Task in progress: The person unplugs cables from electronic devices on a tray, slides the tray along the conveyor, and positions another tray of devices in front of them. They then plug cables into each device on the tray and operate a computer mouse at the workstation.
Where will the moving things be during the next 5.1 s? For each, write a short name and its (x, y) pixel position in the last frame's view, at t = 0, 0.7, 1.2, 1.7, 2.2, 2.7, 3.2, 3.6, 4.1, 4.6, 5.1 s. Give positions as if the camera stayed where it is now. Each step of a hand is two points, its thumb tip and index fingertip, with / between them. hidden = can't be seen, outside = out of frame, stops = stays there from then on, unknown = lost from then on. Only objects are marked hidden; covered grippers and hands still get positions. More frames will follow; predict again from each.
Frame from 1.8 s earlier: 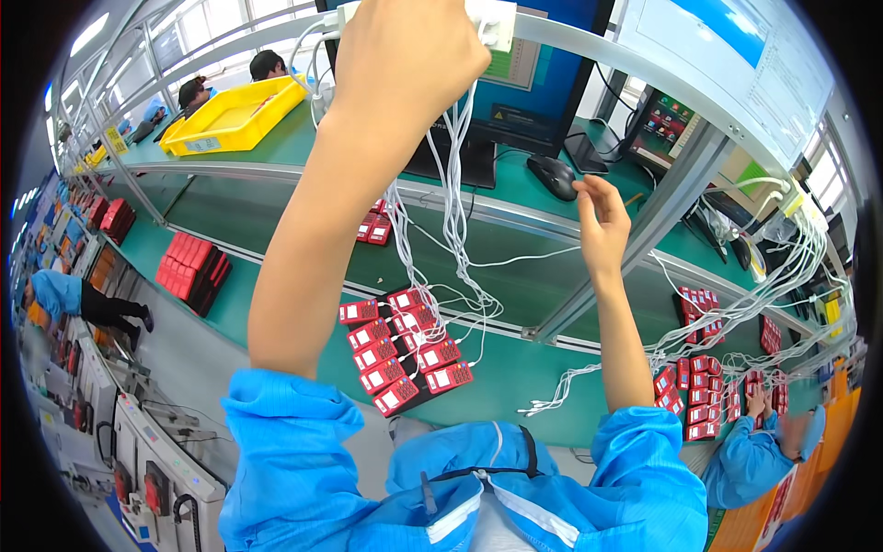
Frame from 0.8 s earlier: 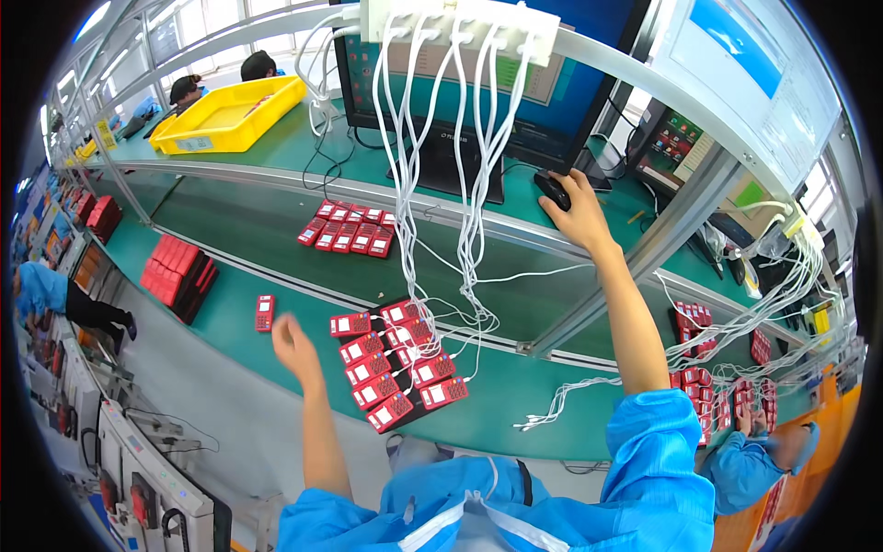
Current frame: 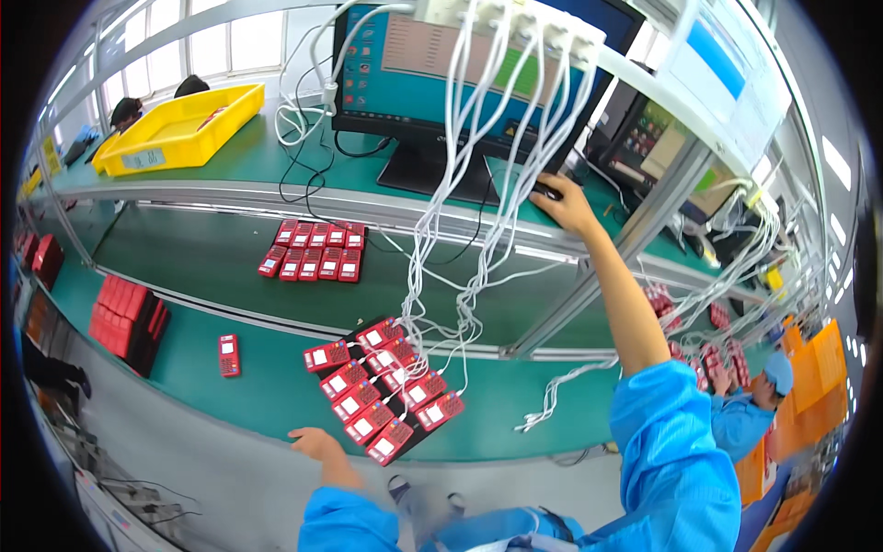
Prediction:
black computer mouse: (546, 190) (546, 186) (548, 185) (544, 184) (543, 186) (543, 187) (536, 189) (540, 190) (542, 193) (525, 190) (523, 189)
left hand: (289, 431)/(299, 440) (289, 432)/(301, 440) (291, 431)/(302, 441) (291, 432)/(302, 442) (291, 432)/(302, 442) (287, 433)/(297, 443) (289, 431)/(295, 440) (290, 427)/(296, 436) (295, 401)/(285, 403) (538, 38)/(508, 36) (531, 32)/(500, 35)
right hand: (535, 197)/(533, 177) (534, 194)/(533, 174) (538, 193)/(541, 175) (538, 192)/(540, 175) (537, 192)/(539, 176) (535, 193)/(532, 175) (531, 195)/(527, 176) (535, 197)/(532, 177) (529, 198)/(526, 179) (519, 196)/(516, 176) (518, 196)/(515, 176)

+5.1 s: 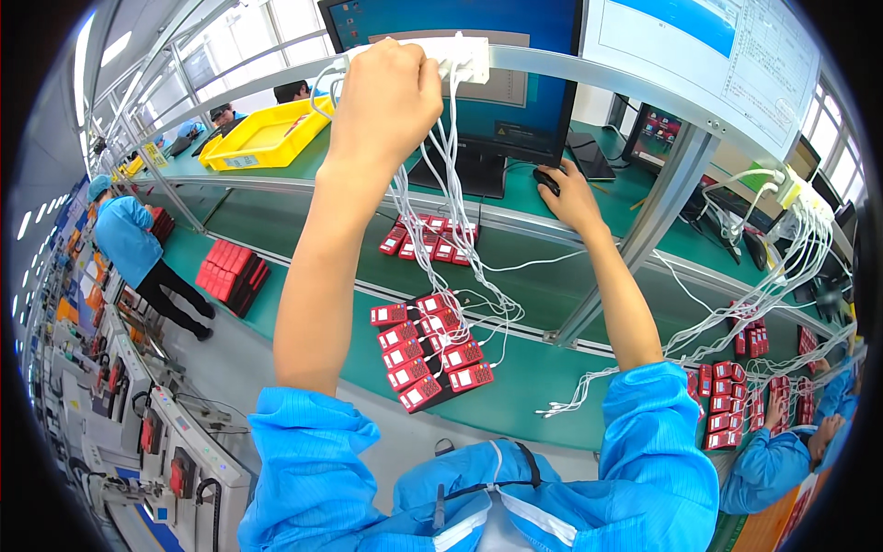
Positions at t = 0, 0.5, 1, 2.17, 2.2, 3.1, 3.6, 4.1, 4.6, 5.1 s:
black computer mouse: (548, 181) (545, 182) (545, 182) (578, 181) (579, 176) (601, 165) (593, 167) (597, 167) (607, 164) (605, 166)
right hand: (543, 188)/(542, 168) (544, 189)/(542, 169) (541, 188)/(541, 170) (554, 187)/(552, 168) (557, 186)/(554, 167) (565, 177)/(567, 160) (560, 180)/(559, 163) (562, 180)/(562, 162) (568, 178)/(572, 160) (567, 178)/(572, 160)

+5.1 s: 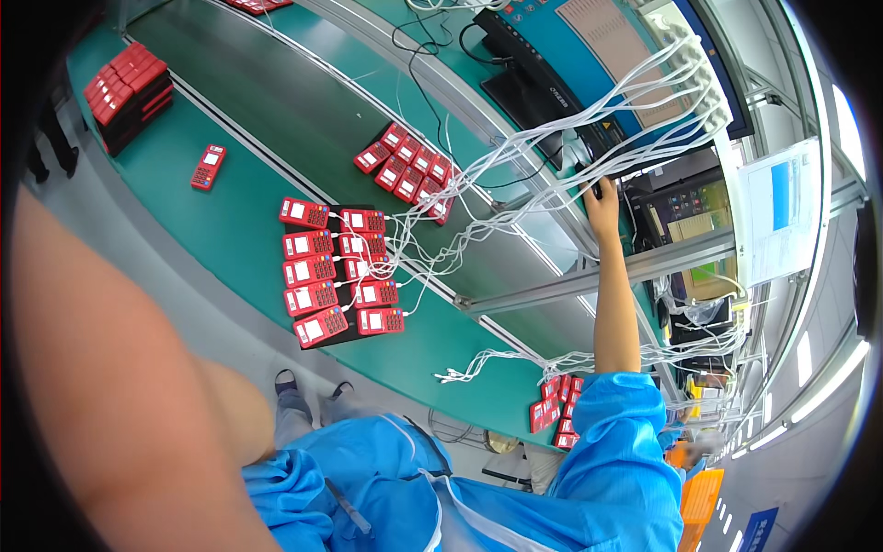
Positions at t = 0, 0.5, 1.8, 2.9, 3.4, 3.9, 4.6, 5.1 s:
black computer mouse: (595, 188) (589, 184) (579, 176) hidden (598, 192) stops
right hand: (584, 183)/(593, 171) (582, 184)/(588, 171) (577, 181)/(583, 166) (720, 347)/(712, 319) unknown

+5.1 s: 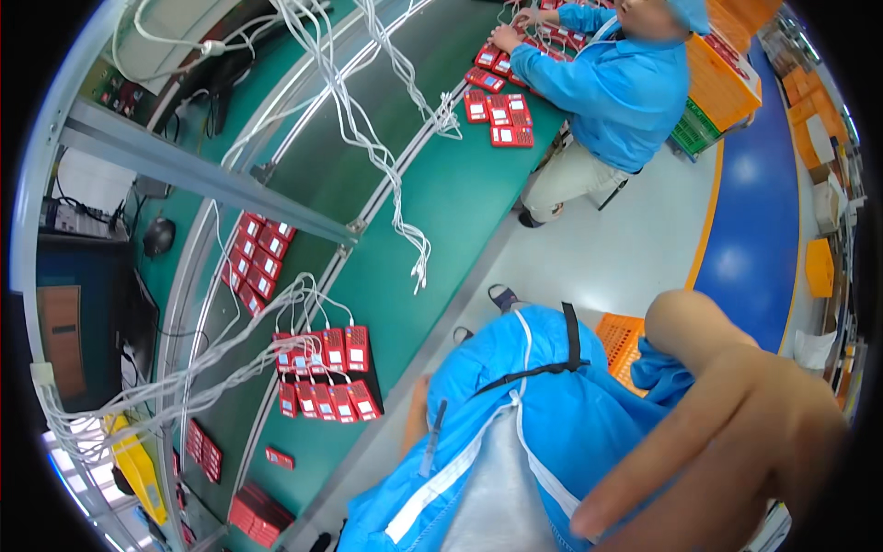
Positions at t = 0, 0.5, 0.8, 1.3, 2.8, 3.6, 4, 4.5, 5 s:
black tray of red devices: (257, 258) (257, 258) (257, 258) (257, 258) (387, 154) (434, 206) stops
bundle of white cables: (402, 225) (402, 225) (402, 225) (402, 225) (399, 240) (447, 278) (472, 230) (510, 180) (465, 198)
red keypad terminal: (249, 302) (249, 302) (249, 302) (249, 302) (333, 170) (373, 196) stops
red keypad terminal: (258, 283) (258, 283) (258, 283) (258, 283) (357, 175) (391, 214) (398, 209) stops
red keypad terminal: (268, 262) (268, 262) (268, 262) (268, 262) (381, 172) (412, 227) (417, 222) stops
red keypad terminal: (277, 242) (277, 242) (277, 242) (277, 242) (405, 166) (435, 239) (440, 232) stops
left hand: (429, 366)/(430, 367) (439, 395)/(440, 395) (448, 361)/(449, 364) (443, 260)/(415, 264) (437, 280)/(433, 281) (480, 311)/(489, 315) (491, 269)/(496, 274) (448, 269)/(457, 242) (429, 273)/(441, 248)
right hand: (706, 530)/(709, 535) (604, 326)/(596, 327) (506, 224)/(497, 223) (373, 179)/(368, 180) (440, 150)/(439, 155) (475, 237)/(473, 245) (484, 266)/(475, 283) (476, 236)/(476, 256) (438, 249)/(452, 263)

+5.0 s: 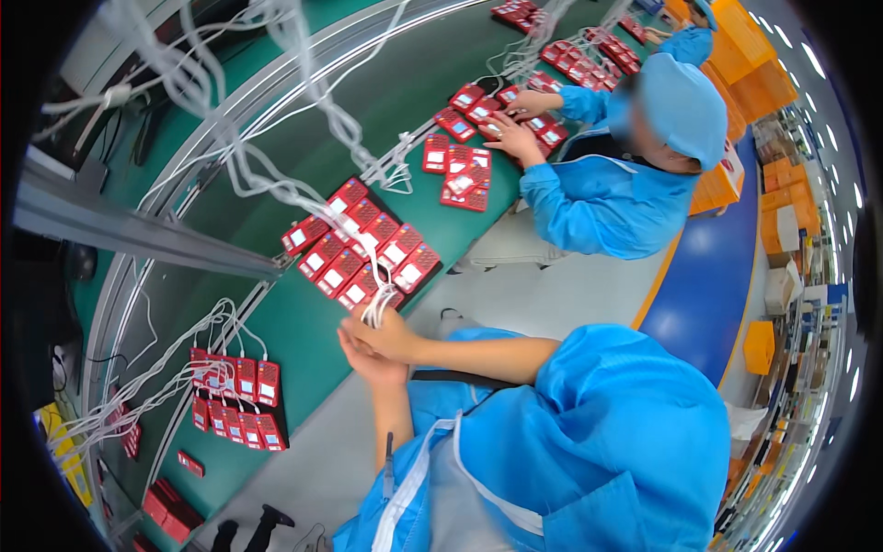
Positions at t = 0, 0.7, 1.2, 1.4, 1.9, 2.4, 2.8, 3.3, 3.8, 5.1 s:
bundle of white cables: (379, 283) (380, 259) (369, 191) (359, 188) (355, 171) (357, 176) (361, 178) (363, 181) (361, 194) (360, 199)
left hand: (340, 333)/(357, 308) (306, 308)/(306, 304) (290, 262)/(291, 263) (302, 246)/(292, 238) (313, 242)/(310, 221) (321, 244)/(308, 212) (320, 247)/(307, 214) (321, 246)/(311, 213) (302, 244)/(287, 219) (311, 275)/(310, 279)
right hand: (349, 321)/(362, 335) (345, 295)/(349, 302) (352, 223)/(353, 228) (351, 216)/(350, 219) (336, 201)/(339, 205) (327, 196)/(329, 202) (327, 198)/(329, 204) (331, 201)/(333, 205) (366, 210)/(364, 220) (344, 227)/(341, 229)

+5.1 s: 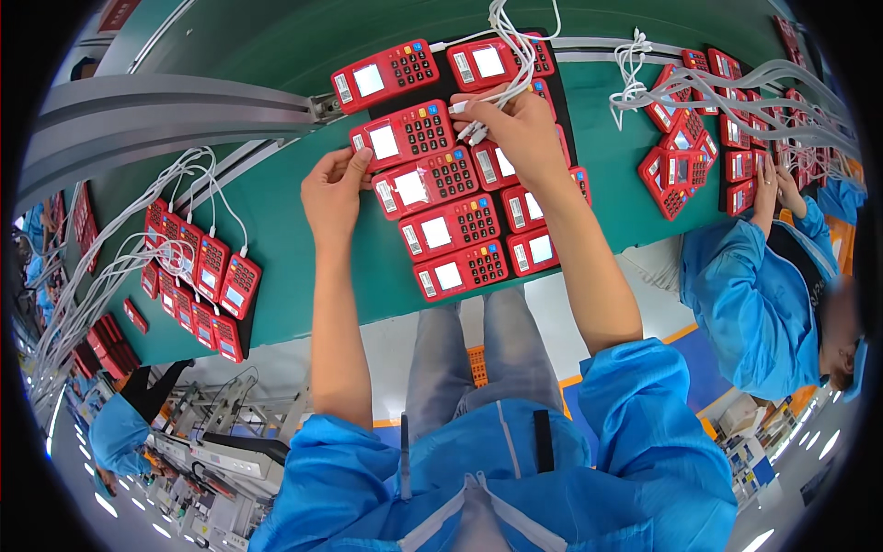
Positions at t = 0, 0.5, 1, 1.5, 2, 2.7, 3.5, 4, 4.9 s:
bundle of white cables: (521, 75) (521, 78) (517, 77) (532, 83) (546, 118) (555, 141) (530, 115) (539, 116) (548, 144)
left hand: (365, 150)/(360, 151) (367, 151)/(363, 152) (368, 152)/(364, 154) (370, 147)/(364, 149) (403, 155)/(364, 124) (399, 182)/(368, 187) (394, 192)/(377, 204) (399, 187)/(383, 202) (414, 235)/(403, 248)
right hand: (470, 105)/(461, 102) (468, 105)/(453, 103) (464, 109)/(447, 106) (501, 116)/(496, 124) (516, 173)/(509, 174) (522, 212)/(516, 209) (471, 148)/(463, 145) (511, 163)/(503, 172) (508, 207)/(512, 220)

